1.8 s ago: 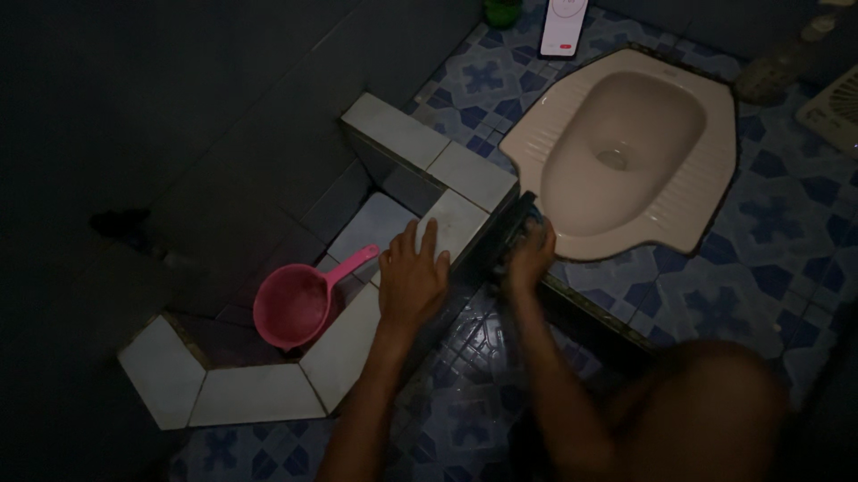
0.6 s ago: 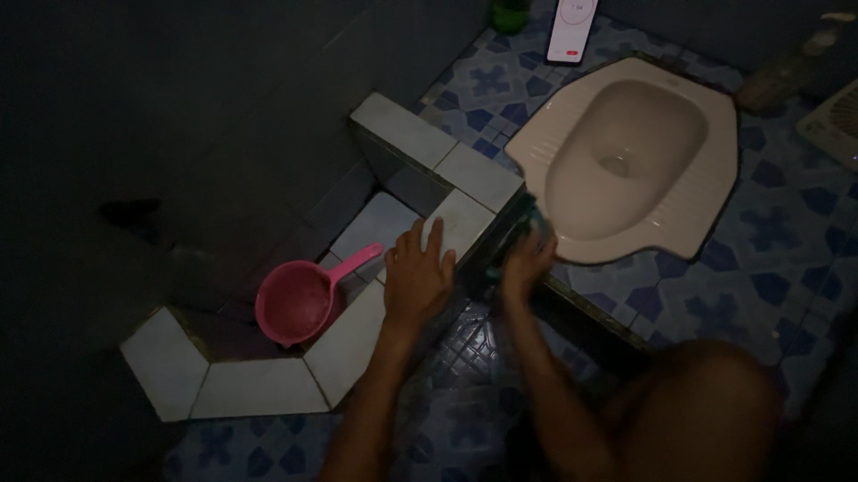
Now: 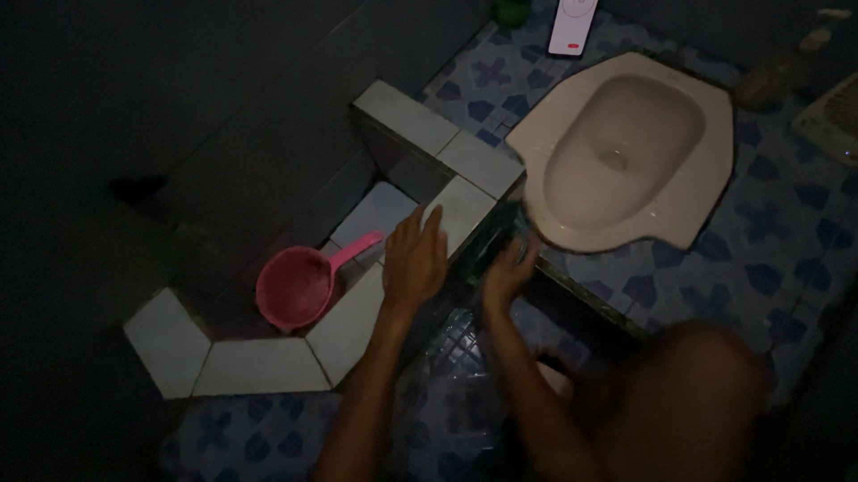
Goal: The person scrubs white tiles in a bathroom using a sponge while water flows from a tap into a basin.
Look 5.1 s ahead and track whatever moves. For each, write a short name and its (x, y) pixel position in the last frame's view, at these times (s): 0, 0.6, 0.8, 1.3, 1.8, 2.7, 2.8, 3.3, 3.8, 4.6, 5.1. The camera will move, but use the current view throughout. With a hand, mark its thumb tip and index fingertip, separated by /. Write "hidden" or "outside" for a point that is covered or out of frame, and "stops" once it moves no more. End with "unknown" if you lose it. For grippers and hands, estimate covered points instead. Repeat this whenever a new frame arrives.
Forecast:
dark green scrubbing sponge with blue handle: (501, 238) (487, 273) (463, 298) (467, 294) (474, 281) (469, 266) (478, 273) (480, 273) (472, 279) (487, 259) (460, 265)
left hand: (443, 233)/(437, 206) (413, 267)/(413, 239) (410, 268)/(412, 239) (410, 269)/(410, 239) (411, 271)/(410, 242) (406, 267)/(406, 241) (406, 267)/(406, 242) (410, 266)/(409, 240) (420, 269)/(417, 239) (422, 265)/(417, 232) (400, 271)/(398, 245)
right hand: (517, 240)/(530, 229) (501, 267)/(511, 255) (477, 291)/(492, 279) (482, 286)/(494, 274) (492, 278)/(506, 265) (482, 268)/(501, 253) (490, 264)/(509, 250) (492, 269)/(505, 254) (485, 280)/(501, 266) (505, 256)/(517, 246) (475, 269)/(496, 252)

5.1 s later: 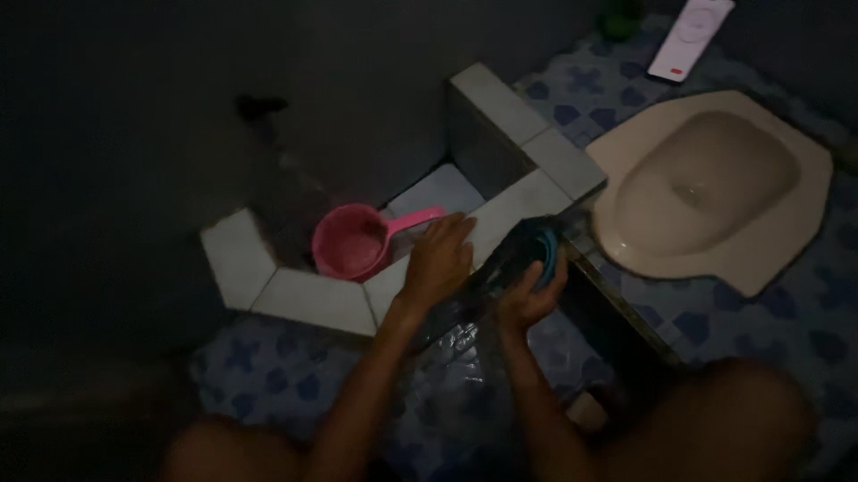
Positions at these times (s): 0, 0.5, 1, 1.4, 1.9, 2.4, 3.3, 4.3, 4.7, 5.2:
dark green scrubbing sponge with blue handle: (521, 254) (488, 302) (475, 321) (417, 345) (400, 352) (418, 345) (412, 336) (407, 332) (412, 311) (468, 285)
left hand: (468, 244)/(471, 220) (385, 278)/(382, 267) (385, 282)/(386, 268) (381, 281)/(380, 272) (383, 279)/(382, 274) (383, 279)/(383, 270) (355, 278)/(362, 267) (352, 278)/(360, 263) (374, 279)/(374, 269) (377, 279)/(377, 269)
right hand: (537, 261)/(560, 251) (482, 311)/(499, 301) (469, 328)/(484, 317) (431, 358)/(431, 347) (415, 363)/(416, 363) (429, 361)/(430, 350) (415, 352)/(416, 352) (413, 348)/(411, 335) (404, 342)/(413, 336) (472, 298)/(483, 282)

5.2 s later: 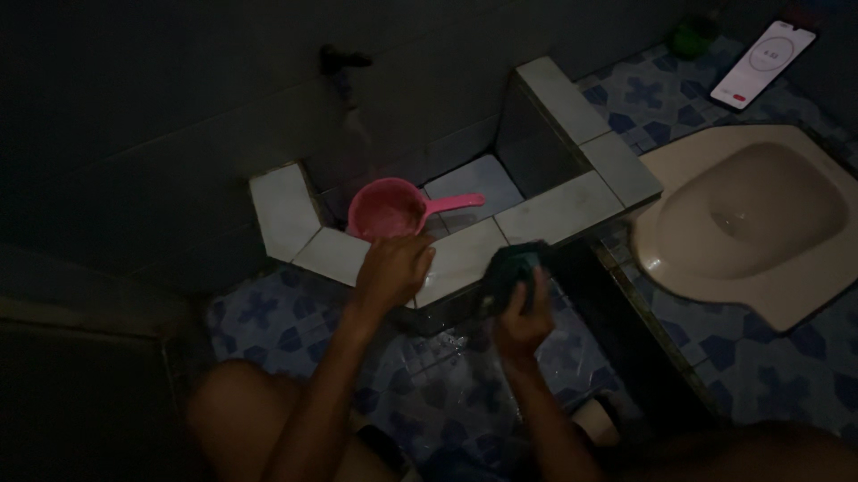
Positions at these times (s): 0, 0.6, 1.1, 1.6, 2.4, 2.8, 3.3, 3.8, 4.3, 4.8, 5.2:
dark green scrubbing sponge with blue handle: (515, 273) (525, 274) (554, 263) (528, 274) (581, 255) (549, 267) (556, 269) (577, 260) (616, 244) (649, 225) (637, 230)
left hand: (432, 252)/(432, 243) (437, 250)/(439, 242) (473, 257)/(468, 231) (477, 253)/(475, 229) (480, 254)/(476, 230) (481, 254)/(477, 228) (527, 237)/(521, 210) (533, 232)/(526, 204) stops
right hand: (516, 287)/(531, 273) (536, 281)/(552, 266) (572, 262)/(590, 247) (537, 281)/(547, 260) (595, 256)/(614, 244) (563, 270)/(580, 251) (572, 269)/(587, 252) (602, 255)/(620, 241) (640, 239)/(657, 225) (682, 217)/(694, 206) (670, 220)/(682, 208)

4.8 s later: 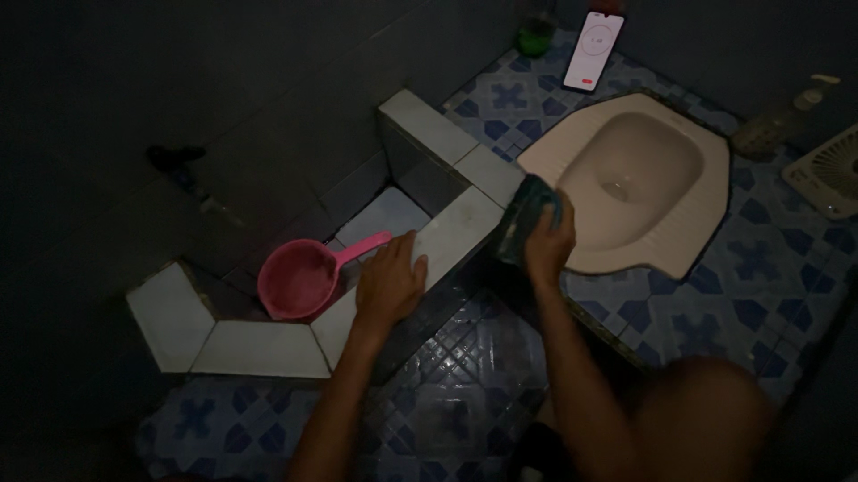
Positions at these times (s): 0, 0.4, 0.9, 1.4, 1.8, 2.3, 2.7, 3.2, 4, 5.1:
dark green scrubbing sponge with blue handle: (527, 218) (518, 226) (508, 239) (483, 254) (508, 234) (481, 259) (412, 313) (367, 344) (321, 373) (228, 375)
left hand: (423, 258)/(411, 231) (423, 257)/(410, 231) (422, 256)/(407, 231) (421, 255)/(408, 230) (418, 257)/(407, 233) (354, 301)/(350, 282) (330, 311)/(328, 295) (304, 320)/(306, 301) (222, 326)/(229, 313) (223, 371)/(227, 385)
right hand: (551, 204)/(559, 190) (541, 210)/(549, 196) (527, 225)/(534, 208) (506, 243)/(519, 223) (529, 220)/(541, 206) (500, 245)/(512, 226) (421, 320)/(434, 294) (380, 358)/(381, 342) (334, 399)/(306, 380) (231, 425)/(208, 387)

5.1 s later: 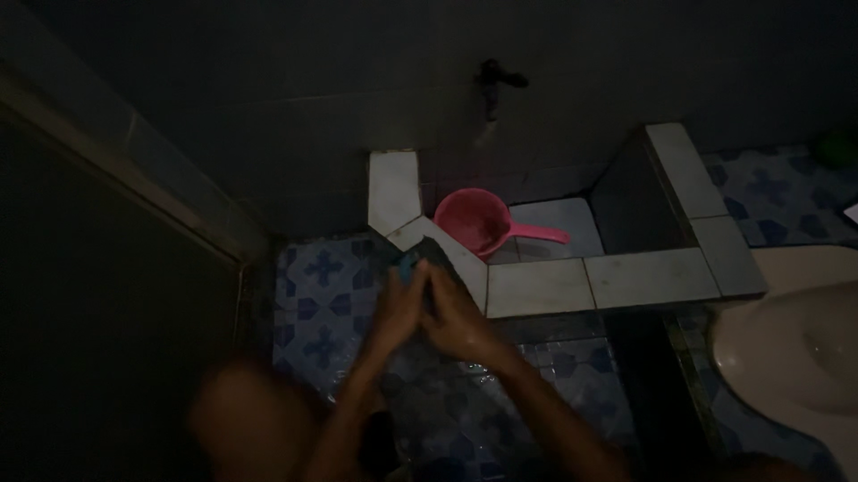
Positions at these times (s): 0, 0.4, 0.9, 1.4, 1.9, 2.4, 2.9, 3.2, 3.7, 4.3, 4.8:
dark green scrubbing sponge with blue handle: (426, 268) (458, 312) (426, 276) (406, 265) (403, 268) (412, 274) (414, 281) (386, 260) (383, 253) (453, 309) (392, 258)
left hand: (422, 262)/(404, 274) (435, 299)/(434, 300) (408, 260)/(398, 258) (391, 248)/(389, 255) (389, 248)/(386, 253) (394, 255)/(391, 258) (396, 262)/(395, 264) (359, 240)/(365, 246) (354, 229)/(359, 231) (439, 299)/(444, 308) (369, 239)/(371, 242)
right hand: (418, 307)/(420, 267) (484, 281)/(483, 253) (486, 275)/(474, 249) stops

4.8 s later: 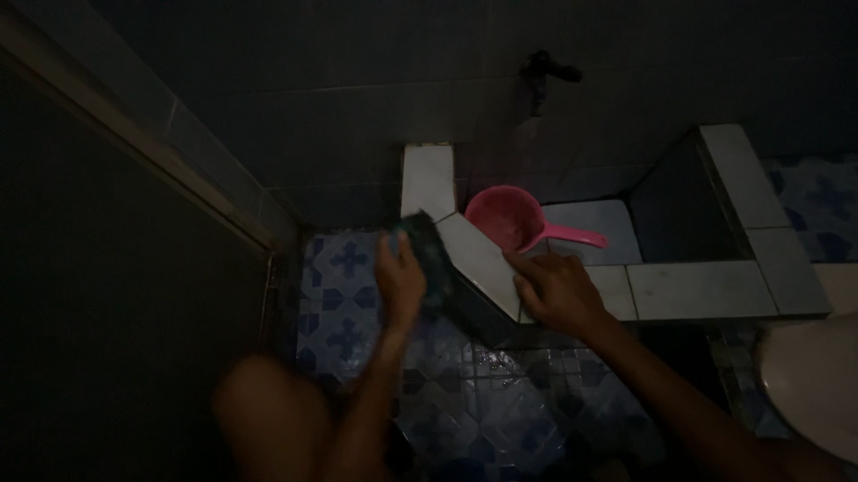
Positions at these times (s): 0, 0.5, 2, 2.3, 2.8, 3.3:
dark green scrubbing sponge with blue handle: (422, 254) (462, 288) (466, 267) (465, 253) (466, 236) (435, 212)
left hand: (401, 234)/(402, 236) (451, 271)/(444, 270) (475, 247)/(458, 241) (481, 242)/(466, 228) (478, 229)/(460, 216) (445, 199)/(425, 192)

